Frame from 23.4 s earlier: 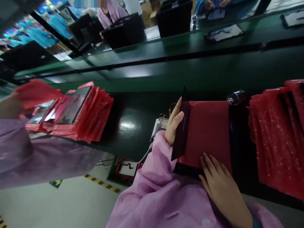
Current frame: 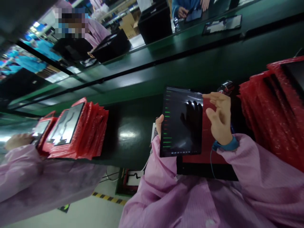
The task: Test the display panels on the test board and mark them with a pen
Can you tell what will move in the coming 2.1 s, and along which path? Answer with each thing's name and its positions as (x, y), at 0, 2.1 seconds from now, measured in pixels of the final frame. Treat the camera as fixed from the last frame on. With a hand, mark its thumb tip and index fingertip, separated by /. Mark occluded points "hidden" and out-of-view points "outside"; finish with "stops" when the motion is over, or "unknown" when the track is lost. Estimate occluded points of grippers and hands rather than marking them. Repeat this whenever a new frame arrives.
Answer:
right hand: (206, 108)/(210, 95) (172, 130)/(168, 101)

